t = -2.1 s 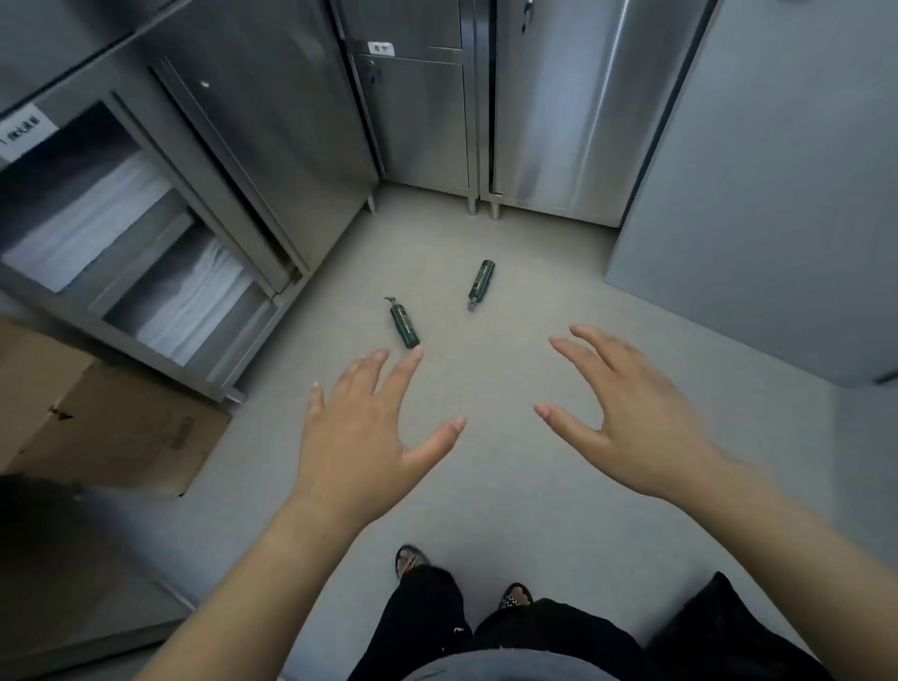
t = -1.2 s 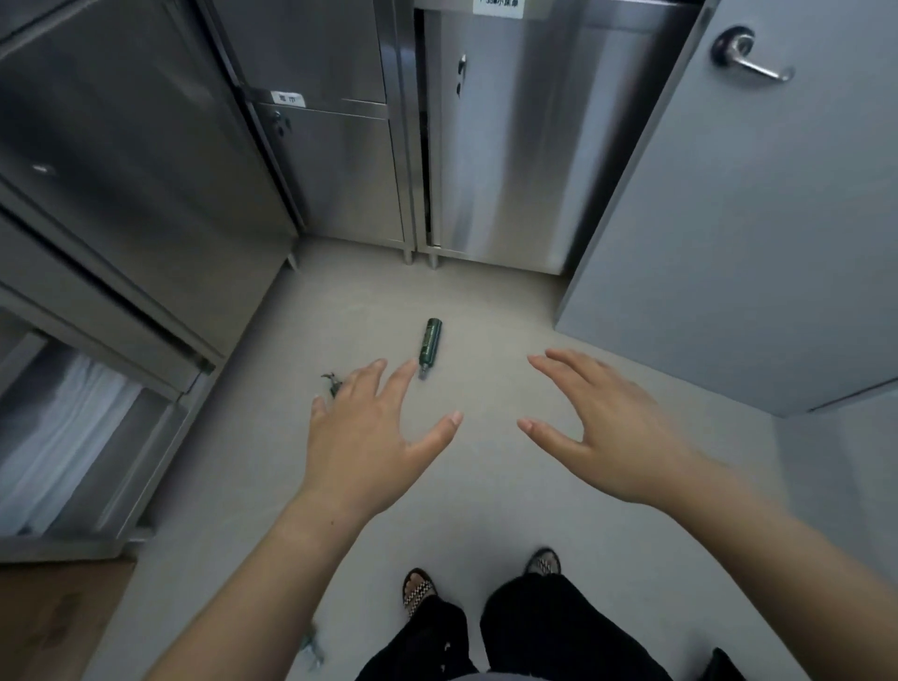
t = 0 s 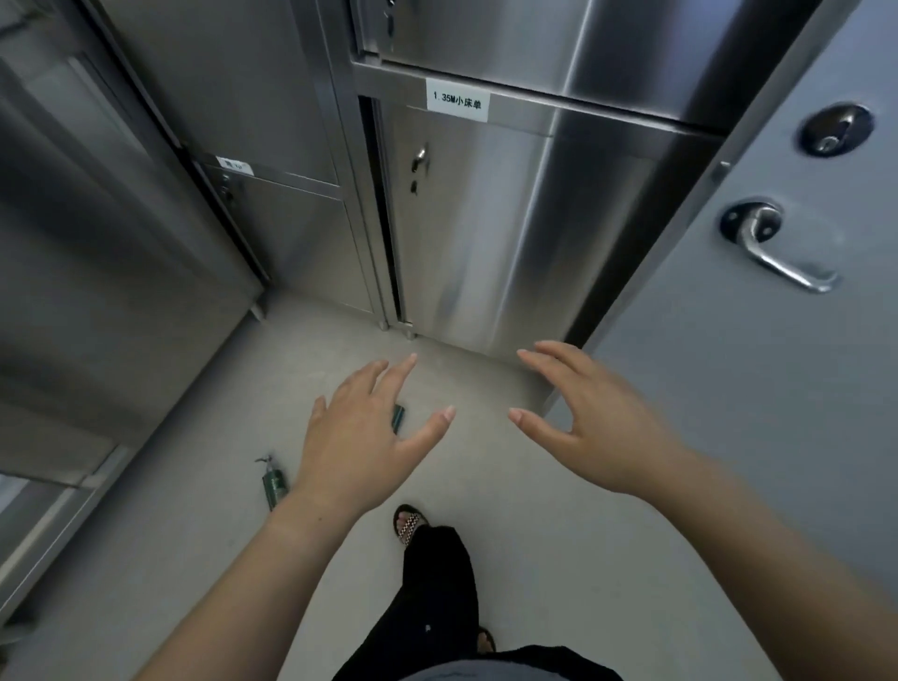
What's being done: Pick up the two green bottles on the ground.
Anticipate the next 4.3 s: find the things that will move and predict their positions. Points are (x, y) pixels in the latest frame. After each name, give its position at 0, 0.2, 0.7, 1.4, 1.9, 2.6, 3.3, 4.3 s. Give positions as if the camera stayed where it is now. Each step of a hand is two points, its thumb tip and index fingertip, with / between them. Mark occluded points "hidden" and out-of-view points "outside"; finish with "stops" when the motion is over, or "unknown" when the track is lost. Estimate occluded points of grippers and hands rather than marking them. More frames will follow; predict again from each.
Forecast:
green pump bottle: (396, 420) (396, 420) (396, 420) (396, 420) (396, 420) (386, 433) (365, 439) (353, 448)
left hand: (447, 406)/(415, 349) (415, 306)/(387, 270) (291, 230)/(266, 220) (284, 329)/(255, 351) (328, 431)/(308, 437) (345, 464)/(329, 466) (333, 471)/(317, 473) (292, 495)/(268, 491)
right hand: (513, 409)/(518, 346) (460, 308)/(470, 263) (328, 225)/(329, 199) (312, 311)/(291, 305) (353, 414)/(337, 410) (386, 450)/(365, 453) (365, 447)/(345, 438) (340, 456)/(322, 439)

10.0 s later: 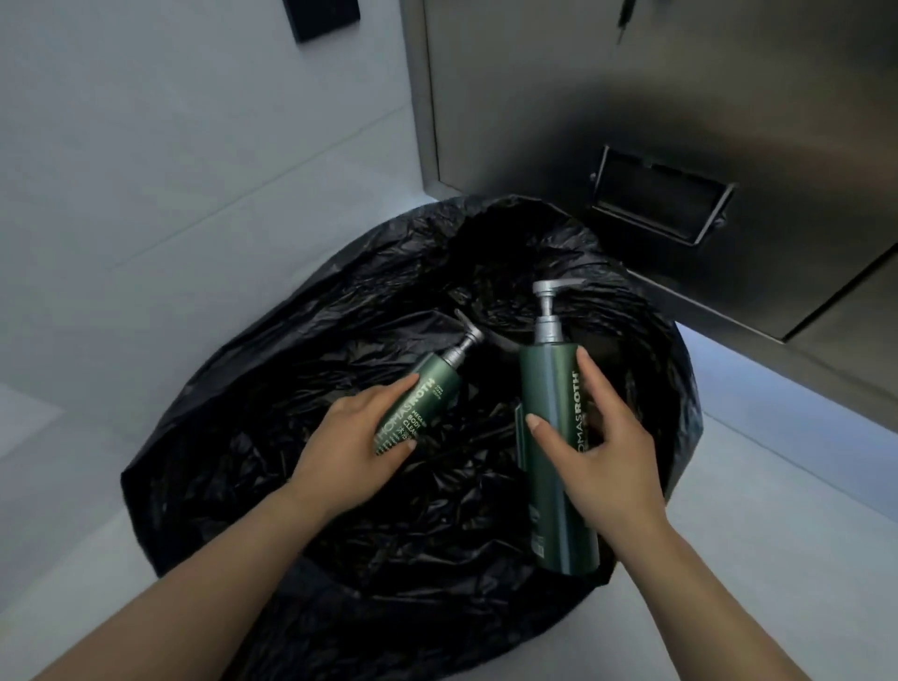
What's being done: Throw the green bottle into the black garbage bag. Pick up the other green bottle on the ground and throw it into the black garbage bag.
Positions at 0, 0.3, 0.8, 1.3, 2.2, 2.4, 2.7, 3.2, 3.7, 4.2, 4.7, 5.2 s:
green pump bottle: (557, 447) (560, 482) (552, 493) (531, 474) (465, 440) (481, 427) stops
left hand: (414, 443)/(412, 369) (410, 452)/(407, 377) (393, 460)/(388, 405) (427, 509)/(434, 472) (378, 457)/(380, 414) (411, 429)/(412, 382) (539, 394)/(517, 345) unknown
right hand: (531, 423)/(583, 345) (533, 456)/(590, 381) (516, 465)/(568, 389) (484, 451)/(534, 372) (445, 431)/(494, 369) (471, 441)/(515, 363) (643, 452)/(694, 358) unknown

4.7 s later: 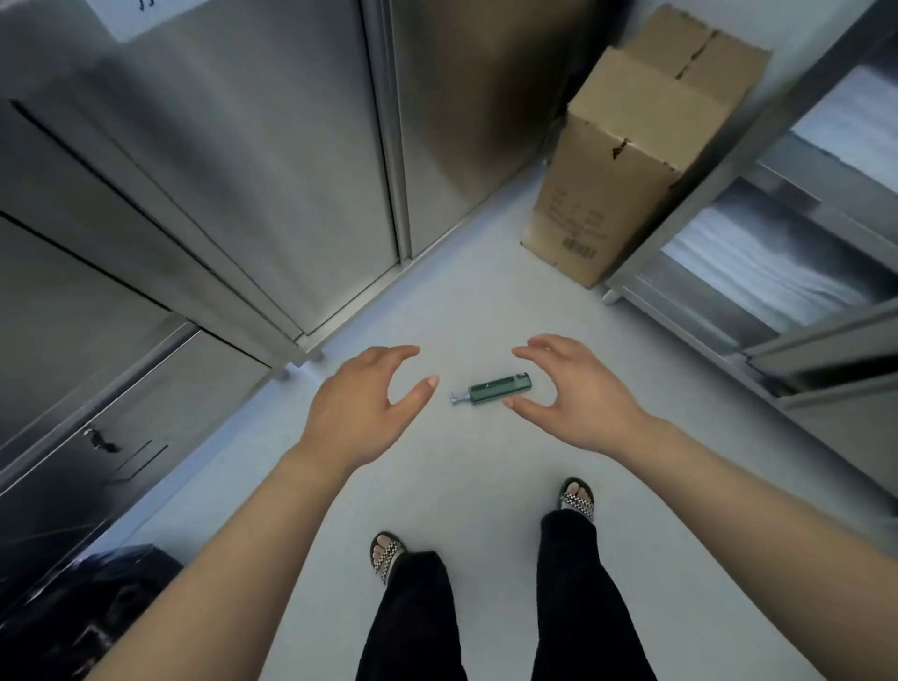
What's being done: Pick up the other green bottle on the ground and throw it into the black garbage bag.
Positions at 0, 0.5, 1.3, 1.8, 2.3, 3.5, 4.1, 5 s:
green pump bottle: (497, 389) (497, 389) (484, 406) (482, 410) (450, 417) outside outside outside
left hand: (431, 375)/(419, 345) (457, 383)/(443, 372) (454, 425)/(441, 415) (445, 415)/(431, 406) (406, 430)/(391, 419) outside outside outside
right hand: (508, 397)/(515, 347) (493, 382)/(486, 356) (479, 411)/(482, 396) (479, 415)/(467, 394) (438, 419)/(429, 393) outside outside outside/(71, 651)

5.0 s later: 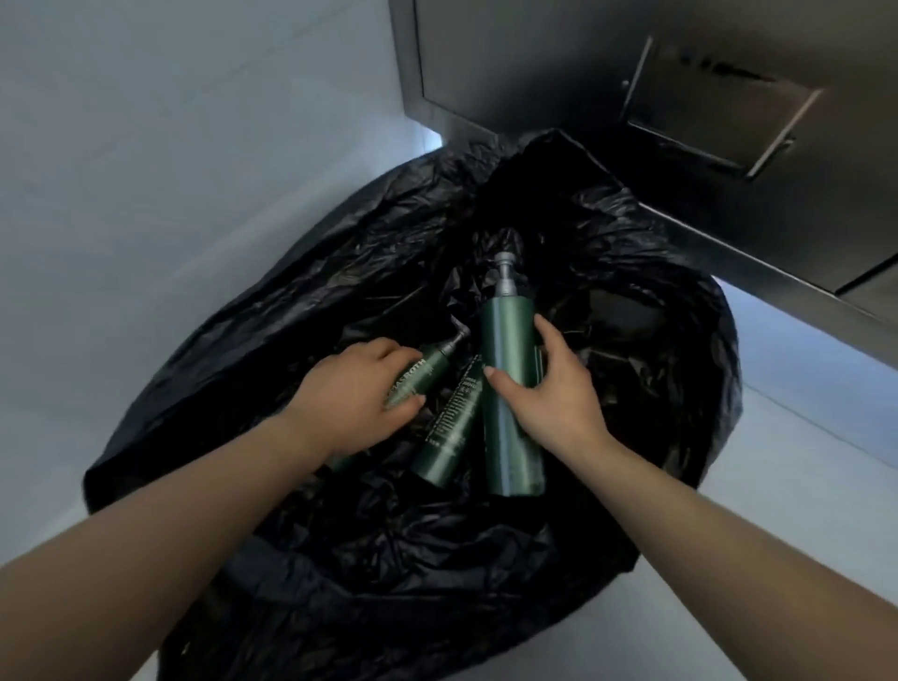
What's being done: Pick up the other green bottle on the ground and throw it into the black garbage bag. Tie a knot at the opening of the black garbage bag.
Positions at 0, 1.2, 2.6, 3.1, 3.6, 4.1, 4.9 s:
green pump bottle: (512, 388) (430, 398) stops
black garbage bag: (421, 428) (421, 428) (421, 428) (465, 404) (445, 439) (398, 507) (386, 519)
left hand: (425, 391)/(422, 342) (400, 332)/(402, 279) (504, 328)/(492, 258) (564, 297)/(573, 270) (400, 310)/(404, 270) (287, 336)/(309, 315) (247, 427)/(225, 380)
right hand: (483, 363)/(538, 307) (572, 261)/(607, 200) (715, 216)/(717, 200) (753, 248)/(751, 218) (450, 311)/(405, 242) (392, 361)/(396, 360) (245, 452)/(229, 347)

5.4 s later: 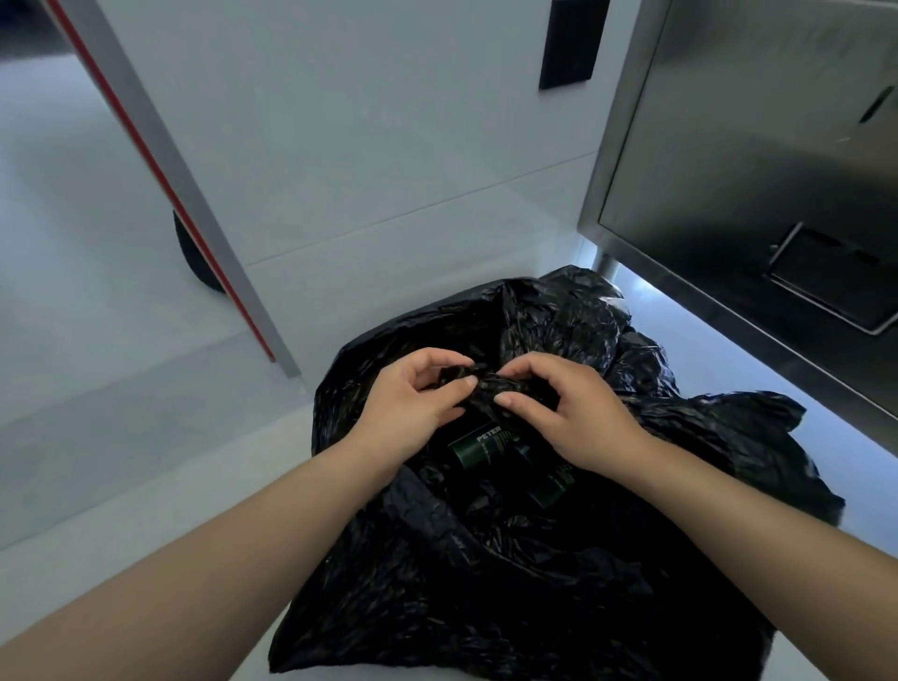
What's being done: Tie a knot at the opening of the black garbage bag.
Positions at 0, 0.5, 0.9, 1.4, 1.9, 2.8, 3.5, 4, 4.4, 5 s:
black garbage bag: (540, 498) (529, 492) (532, 497) (535, 496) (573, 447) (669, 433) (622, 405) (650, 413) (717, 403) (742, 404)
left hand: (477, 377)/(476, 365) (420, 465)/(422, 447) (345, 521)/(342, 501) (327, 566)/(327, 518) (467, 323)/(463, 290) (713, 270)/(731, 266) (703, 270)/(702, 254) (736, 332)/(690, 284) (663, 148)/(682, 153) (697, 157)/(712, 176)
right hand: (495, 395)/(494, 378) (438, 453)/(428, 429) (428, 497)/(416, 470) (429, 467)/(416, 442) (548, 315)/(541, 275) (731, 315)/(736, 278) (669, 308)/(666, 273) (723, 259)/(732, 254) outside (835, 225)/(859, 192)

